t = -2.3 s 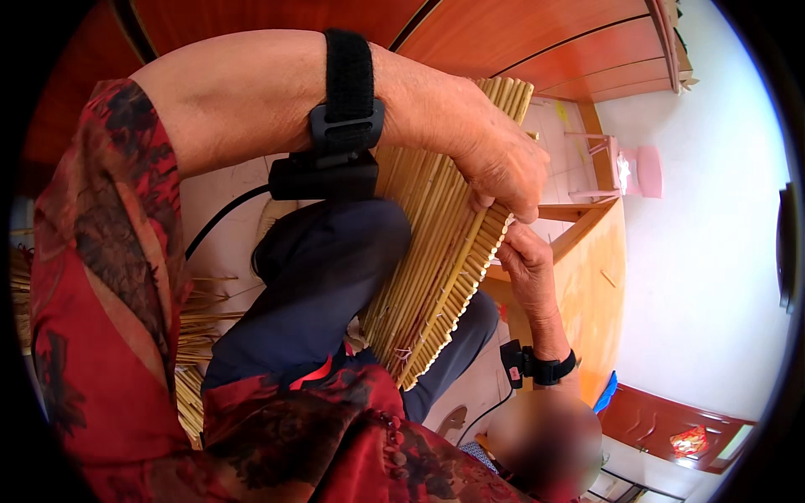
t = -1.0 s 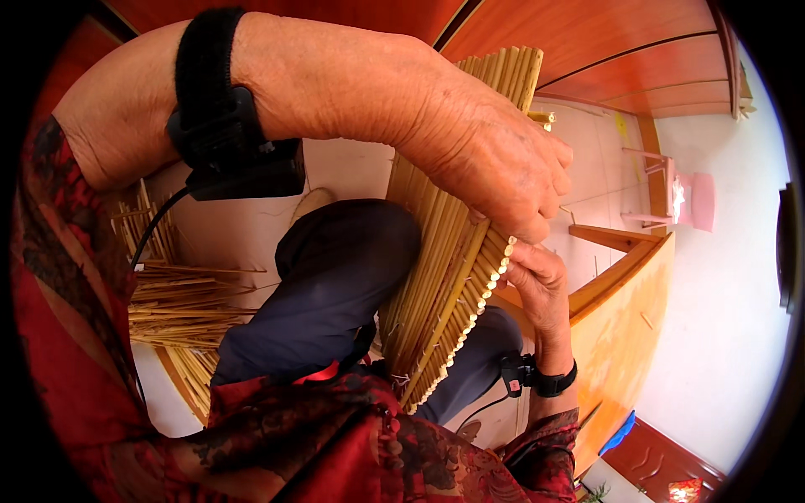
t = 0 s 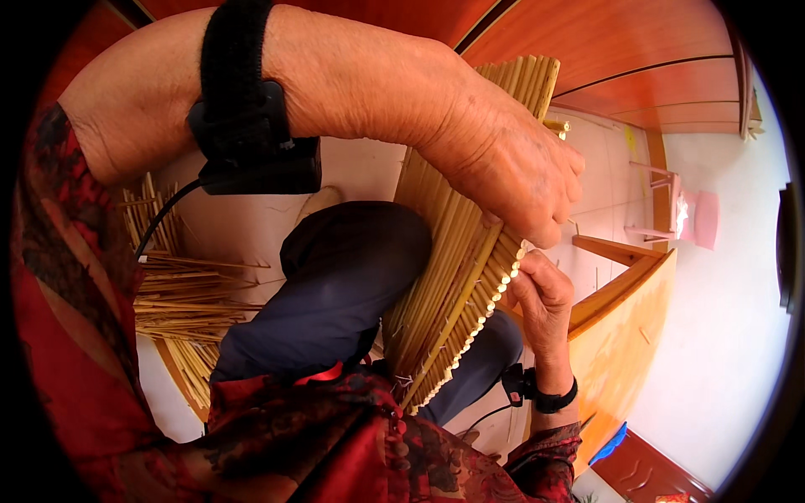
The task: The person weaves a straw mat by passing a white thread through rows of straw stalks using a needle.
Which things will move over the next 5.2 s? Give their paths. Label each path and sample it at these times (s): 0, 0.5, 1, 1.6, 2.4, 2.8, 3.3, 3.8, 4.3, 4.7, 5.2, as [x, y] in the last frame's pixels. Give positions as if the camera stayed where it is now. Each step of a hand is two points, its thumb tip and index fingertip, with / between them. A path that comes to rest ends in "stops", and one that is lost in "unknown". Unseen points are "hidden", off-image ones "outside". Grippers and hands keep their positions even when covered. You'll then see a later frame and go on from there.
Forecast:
woven straw mat: [459, 245] [458, 245] [455, 243] [455, 239] hidden hidden [452, 233] [442, 222] [458, 221] [448, 241] [439, 236]
right hand: [506, 274]/[504, 264] [515, 276]/[512, 262] [514, 270]/[509, 259] [516, 265]/[510, 259] [508, 261]/[503, 251] [505, 256]/[499, 245] [502, 250]/[496, 248] [511, 249]/[506, 243] [524, 251]/[519, 238] [524, 267]/[522, 249] [523, 267]/[519, 245]

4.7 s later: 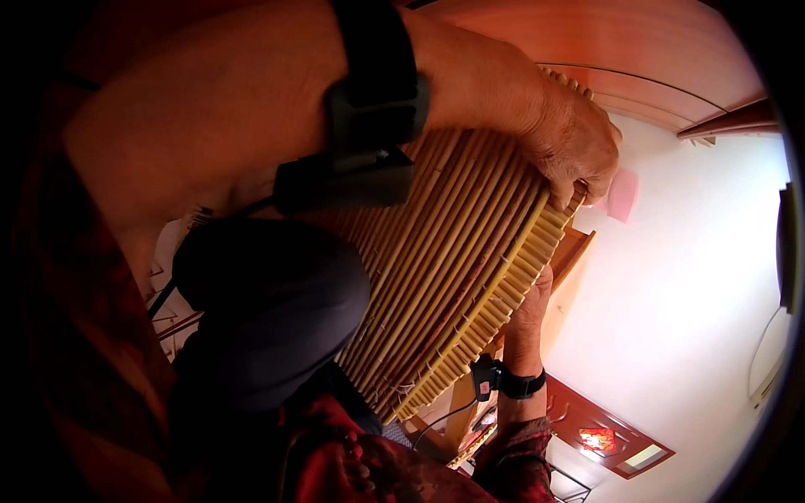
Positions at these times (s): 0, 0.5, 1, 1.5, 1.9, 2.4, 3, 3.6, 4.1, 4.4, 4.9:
woven straw mat: [440, 239] [446, 243] [472, 210] [483, 214] [486, 228] [485, 232] [480, 275] [454, 292] [547, 375] [529, 392] [633, 357]
left hand: [557, 206]/[574, 199] [550, 221]/[584, 205] [522, 191]/[578, 184] [513, 185]/[576, 186] [510, 185]/[574, 187] [509, 188]/[571, 180] [498, 187]/[556, 173] [505, 176]/[539, 165] [602, 309]/[636, 241] [617, 429]/[679, 330] unknown
right hand: [511, 265]/[507, 245] [514, 267]/[510, 244] [507, 252]/[498, 246] [496, 253]/[496, 244] [502, 245]/[503, 238] [496, 247]/[506, 204] [455, 360]/[512, 292] [455, 354]/[478, 321] [564, 377]/[591, 352] [655, 312]/[686, 313] [586, 366]/[612, 376]

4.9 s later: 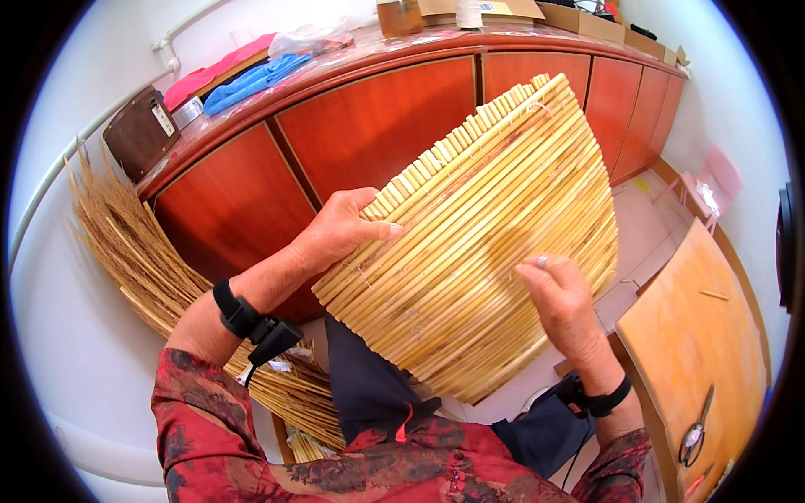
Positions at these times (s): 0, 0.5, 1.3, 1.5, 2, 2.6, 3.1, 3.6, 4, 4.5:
woven straw mat: [478, 245] [478, 246] [498, 277] [477, 302] [494, 301] [493, 301] [489, 296] [495, 289] [494, 289] [500, 286]
metal sewing needle: hidden hidden [438, 241] [483, 166] [707, 195] [466, 285] [476, 275] [488, 263] [552, 245] hidden
white thread: hidden hidden hidden [504, 164] [588, 266] [469, 287] [488, 271] [488, 260] [526, 282] [491, 279]
left hand: [401, 230]/[401, 211] [399, 260]/[402, 244] [440, 258]/[427, 257] [442, 282]/[429, 275] [456, 288]/[444, 282] [452, 294]/[447, 285] [461, 294]/[465, 273] [469, 289]/[465, 278] [461, 289]/[464, 275] [450, 300]/[450, 281]
right hand: [537, 280]/[528, 265] [504, 303]/[492, 285] [454, 241]/[452, 233] [511, 176]/[503, 185] [715, 195]/[704, 201] [467, 294]/[470, 297] [496, 274]/[485, 287] [499, 263]/[484, 284] [562, 251]/[560, 254] [507, 305]/[492, 303]

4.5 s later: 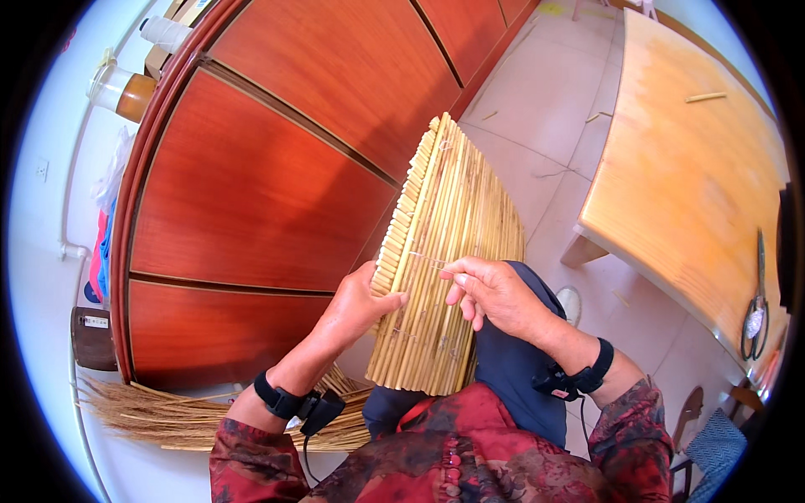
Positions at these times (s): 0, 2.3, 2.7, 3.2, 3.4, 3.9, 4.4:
woven straw mat: [447, 251] [433, 256] [430, 265] [487, 261] [490, 286] [484, 285] [497, 259]
metal sewing needle: hidden [414, 265] [417, 268] hidden hidden hidden [513, 307]
white thread: [429, 259] [428, 268] [431, 272] hidden hidden hidden [512, 311]
left hand: [403, 297]/[396, 273] [411, 303]/[398, 274] [414, 309]/[403, 277] [466, 349]/[466, 317] [477, 367]/[477, 341] [483, 362]/[482, 332] [475, 339]/[479, 303]
right hand: [457, 278]/[443, 281] [434, 261]/[423, 262] [439, 260]/[427, 263] [516, 320]/[496, 311] [535, 349]/[522, 336] [547, 344]/[536, 336] [523, 307]/[508, 298]

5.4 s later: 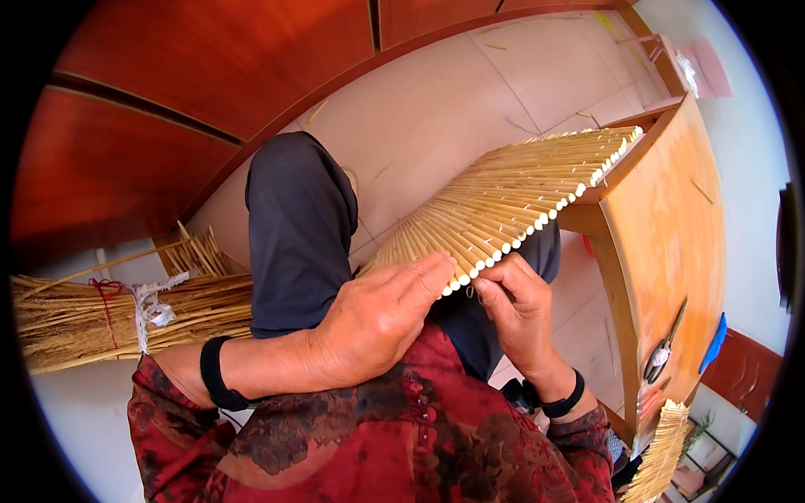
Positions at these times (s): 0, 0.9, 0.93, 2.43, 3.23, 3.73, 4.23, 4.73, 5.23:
woven straw mat: [493, 207] [482, 197] [481, 198] [477, 195] [469, 194] [487, 192] [482, 189] [516, 176] [511, 176]
metal sewing needle: [472, 283] [493, 298] [492, 298] hidden [499, 296] [487, 287] [480, 279] [470, 247] [483, 245]
white thread: [469, 292] [498, 311] [497, 311] hidden [501, 309] [502, 308] [498, 299] [493, 290] [488, 280]
left hand: [414, 307]/[448, 262] [436, 299]/[468, 262] [436, 300]/[468, 263] [444, 303]/[475, 260] [443, 298]/[473, 246] [438, 287]/[472, 242] [433, 290]/[471, 240] [418, 278]/[457, 228] [424, 259]/[464, 213]
right hand: [478, 282]/[473, 277] [498, 297]/[490, 284] [498, 298]/[490, 284] [499, 281]/[495, 285] [505, 272]/[500, 279] [497, 265]/[487, 271] [483, 262]/[477, 265] [465, 246]/[458, 243] [478, 224]/[459, 230]

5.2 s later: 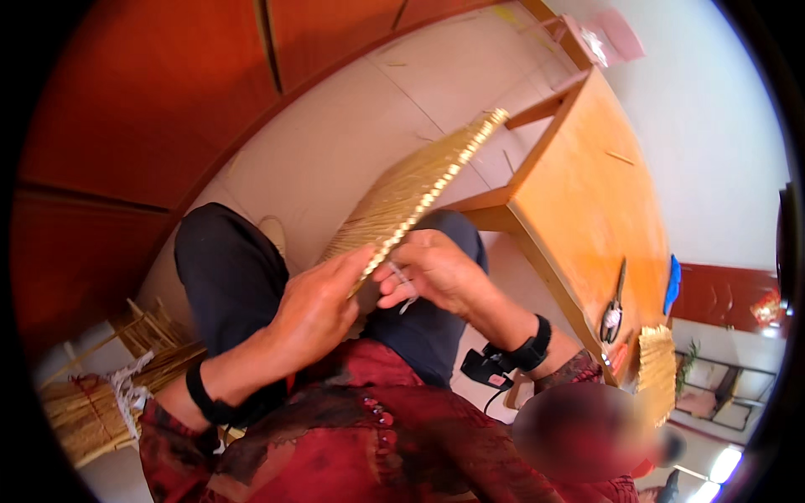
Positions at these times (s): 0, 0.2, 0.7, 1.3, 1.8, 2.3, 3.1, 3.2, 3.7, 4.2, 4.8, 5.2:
woven straw mat: [402, 201] [416, 213] [357, 242] [326, 217] [324, 288] [318, 284] [301, 269] [303, 267] [320, 274] [310, 277] [298, 260] [301, 249]
metal sewing needle: [394, 269] [403, 245] [367, 213] [269, 130] [295, 254] [313, 312] [301, 298] [306, 298] [350, 192] hidden hidden hidden
white thread: [407, 299] [427, 276] [372, 235] [282, 226] hidden hidden hidden hidden [349, 210] [308, 274] [335, 305] [299, 257]
left hand: [343, 296]/[366, 247] [346, 269]/[381, 227] [302, 250]/[338, 199] [199, 206]/[213, 168] [283, 295]/[296, 285] [289, 334]/[307, 318] [289, 329]/[295, 314] [287, 329]/[295, 314] [288, 316]/[294, 304] [281, 305]/[287, 293] [284, 303]/[292, 290] [286, 300]/[289, 289]
right hand: [384, 252]/[369, 260] [407, 242]/[401, 239] [447, 219]/[462, 170] [406, 213]/[416, 193] [380, 333]/[387, 316] [321, 317]/[318, 316] [307, 304]/[311, 302] [310, 303]/[313, 301] [366, 166]/[348, 179] [314, 248]/[309, 236] [316, 268]/[322, 281] [309, 231]/[306, 254]

